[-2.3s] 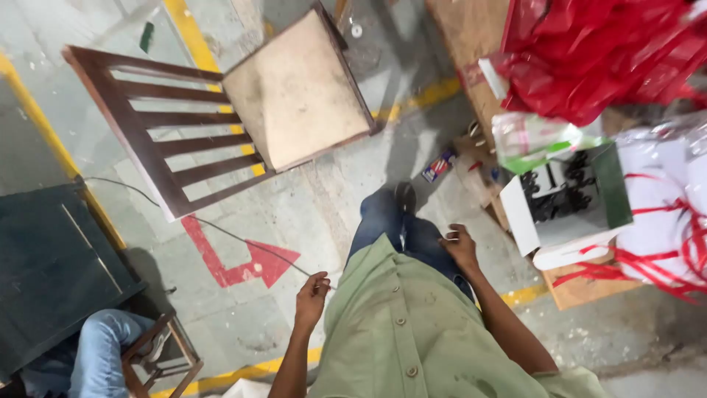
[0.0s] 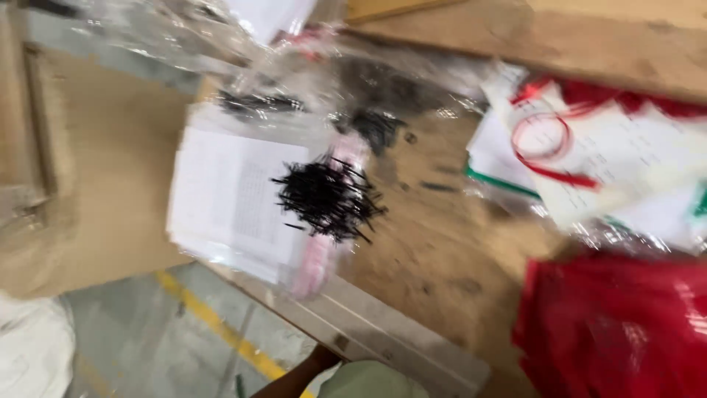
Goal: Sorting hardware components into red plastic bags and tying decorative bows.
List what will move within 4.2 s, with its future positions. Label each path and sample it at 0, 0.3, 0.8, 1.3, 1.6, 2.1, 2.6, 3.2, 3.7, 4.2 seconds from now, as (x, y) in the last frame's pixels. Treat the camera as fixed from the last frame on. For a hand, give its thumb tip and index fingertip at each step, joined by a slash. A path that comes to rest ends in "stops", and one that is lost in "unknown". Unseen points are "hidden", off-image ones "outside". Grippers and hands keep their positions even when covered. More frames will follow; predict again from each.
bunch of black screws: hidden hidden hidden hidden hidden (307, 291) (325, 322) (337, 332) (340, 335) (351, 336)
left hand: (351, 375)/(348, 358) (367, 338)/(366, 319) (383, 366)/(382, 332) (367, 378)/(374, 353) outside outside/(288, 394) (295, 278)/(295, 274) (334, 327)/(335, 319) (343, 339)/(337, 327) (344, 340)/(341, 332)

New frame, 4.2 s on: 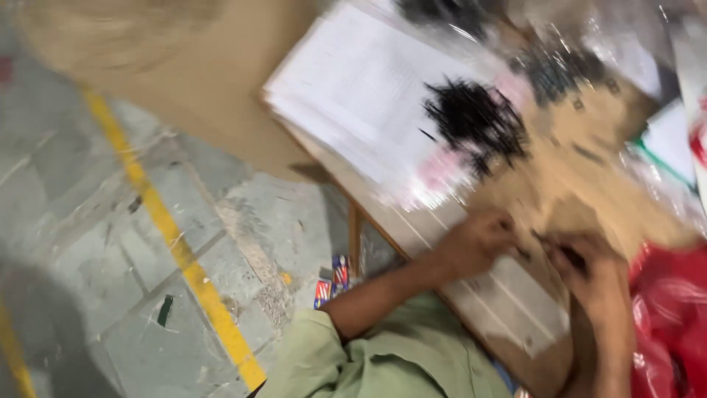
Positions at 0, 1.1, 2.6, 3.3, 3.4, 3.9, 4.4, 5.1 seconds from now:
bunch of black screws: (535, 243) (534, 243) (524, 263) (544, 274) (547, 276) (562, 285) stops
left hand: (510, 248)/(511, 240) (509, 254)/(514, 245) (511, 260)/(516, 253) (498, 265)/(504, 257) (496, 262)/(503, 255) (492, 264)/(499, 258) (512, 245)/(527, 232) (512, 228)/(513, 220)
right hand: (554, 253)/(553, 236) (561, 254)/(563, 235) (512, 285)/(539, 255) (548, 274)/(563, 256) (548, 250)/(557, 231) (537, 186)/(541, 180) (548, 244)/(547, 230) (563, 246)/(572, 237)

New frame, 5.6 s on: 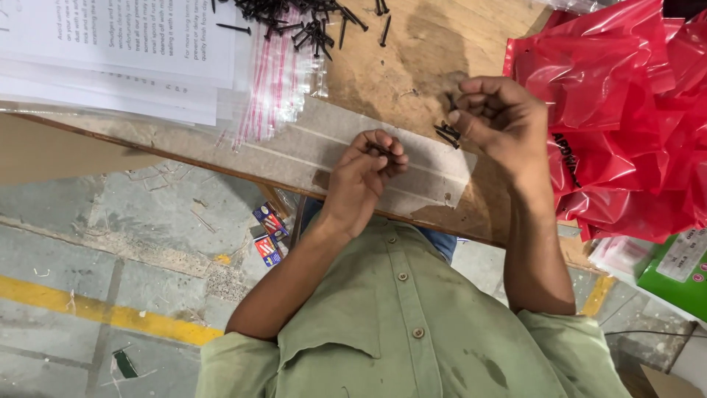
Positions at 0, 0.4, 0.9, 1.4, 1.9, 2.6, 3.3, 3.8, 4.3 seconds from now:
bunch of black screws: (447, 134) (423, 142) (376, 156) (377, 162) (385, 158) hidden hidden (457, 139) (457, 139)
left hand: (380, 156)/(388, 141) (371, 141)/(404, 133) (345, 140)/(385, 132) (340, 143)/(386, 133) (346, 146)/(388, 135) (460, 145)/(473, 127) (455, 151)/(469, 123) (454, 167)/(444, 122) (456, 168)/(446, 126)
right hand: (456, 116)/(462, 90) (434, 154)/(438, 130) (412, 110)/(411, 97) (400, 97)/(396, 89) (392, 162)/(380, 136) (510, 176)/(514, 165) (477, 139)/(477, 126) (362, 44)/outside (392, 29)/(389, 19)

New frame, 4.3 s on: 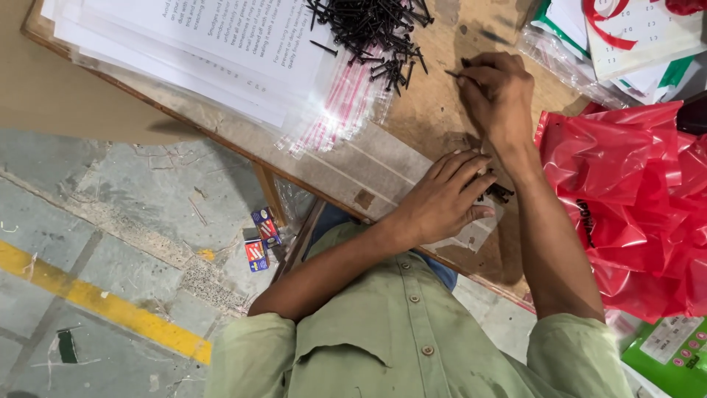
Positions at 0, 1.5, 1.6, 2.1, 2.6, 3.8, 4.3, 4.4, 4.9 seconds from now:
bunch of black screws: (497, 192) (497, 192) (497, 192) (497, 192) (504, 181) (507, 179) (492, 177) stops
left hand: (492, 214)/(491, 175) (442, 135)/(455, 118) (446, 134)/(452, 114) (451, 137)/(459, 117) (446, 137)/(456, 120) (444, 141)/(456, 123) (440, 148)/(453, 130) (439, 149)/(452, 132) (444, 152)/(455, 136)
right hand: (462, 80)/(462, 71) (459, 139)/(465, 105) (460, 136)/(464, 107) (514, 155)/(508, 139) (483, 209)/(509, 162) (487, 190)/(515, 163) (446, 57)/(449, 51) (461, 60)/(461, 56) (462, 50)/(463, 49)

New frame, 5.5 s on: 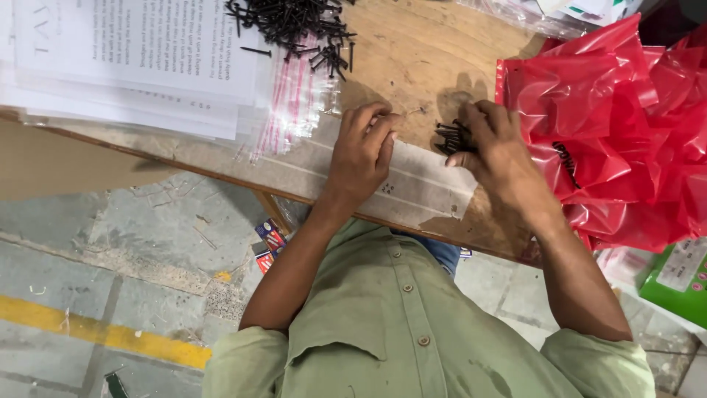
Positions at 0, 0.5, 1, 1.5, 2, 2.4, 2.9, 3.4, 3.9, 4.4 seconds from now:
bunch of black screws: (454, 138) (441, 136) (500, 134) (500, 167) (494, 162) (482, 145) (523, 192) (528, 226) (566, 213) (541, 204)
red plastic hardware bag: (558, 97) (558, 97) (558, 97) (558, 97) (558, 97) (558, 97) (572, 118) (537, 131) (480, 121) (457, 141)
left hand: (393, 134)/(399, 116) (393, 133)/(398, 115) (393, 134)/(399, 117) (437, 173)/(448, 162) (428, 151)/(439, 135) (502, 162)/(508, 123) (586, 102)/(638, 99) (563, 104)/(576, 109) (482, 124)/(511, 126) (459, 191)/(473, 184)
right hand: (451, 153)/(460, 113) (450, 150)/(449, 128) (492, 124)/(485, 122) (509, 155)/(495, 154) (503, 148)/(487, 138) (496, 134)/(480, 127) (536, 176)/(521, 164) (538, 206)/(520, 205) (588, 187)/(565, 186) (560, 179)/(530, 177)

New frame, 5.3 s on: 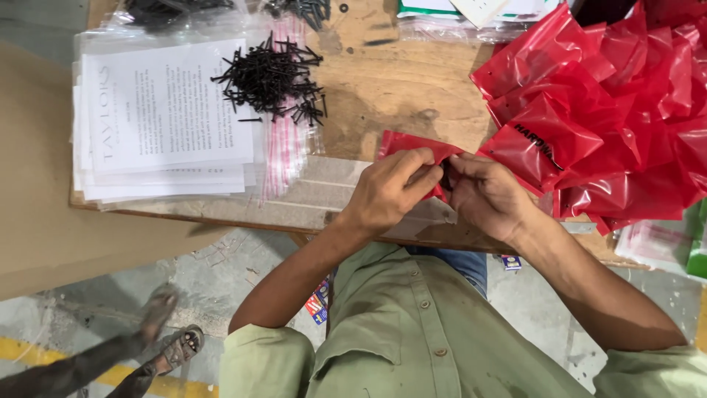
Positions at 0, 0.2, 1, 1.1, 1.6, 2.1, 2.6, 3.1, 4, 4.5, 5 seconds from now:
red plastic hardware bag: (420, 157) (422, 156) (418, 176) (413, 171) (393, 168) (390, 191) (393, 159) (398, 146) (394, 161) (391, 149) (399, 151)
left hand: (436, 181)/(438, 169) (429, 183)/(432, 168) (398, 194)/(397, 175) (392, 209)/(395, 197) (371, 199)/(374, 194) (387, 220)/(348, 175) (391, 184)/(386, 171) (390, 178)/(382, 152) (370, 167)/(374, 162) (344, 150)/(341, 137) (355, 149)/(360, 137)
right hand: (455, 158)/(446, 157) (457, 132)/(430, 142) (434, 166)/(428, 150) (432, 159)/(426, 141) (424, 158)/(416, 112) (409, 187)/(396, 165) (411, 163)/(408, 153) (407, 178)/(401, 154) (411, 167)/(410, 152) (413, 152)/(430, 127) (430, 146)/(434, 140)

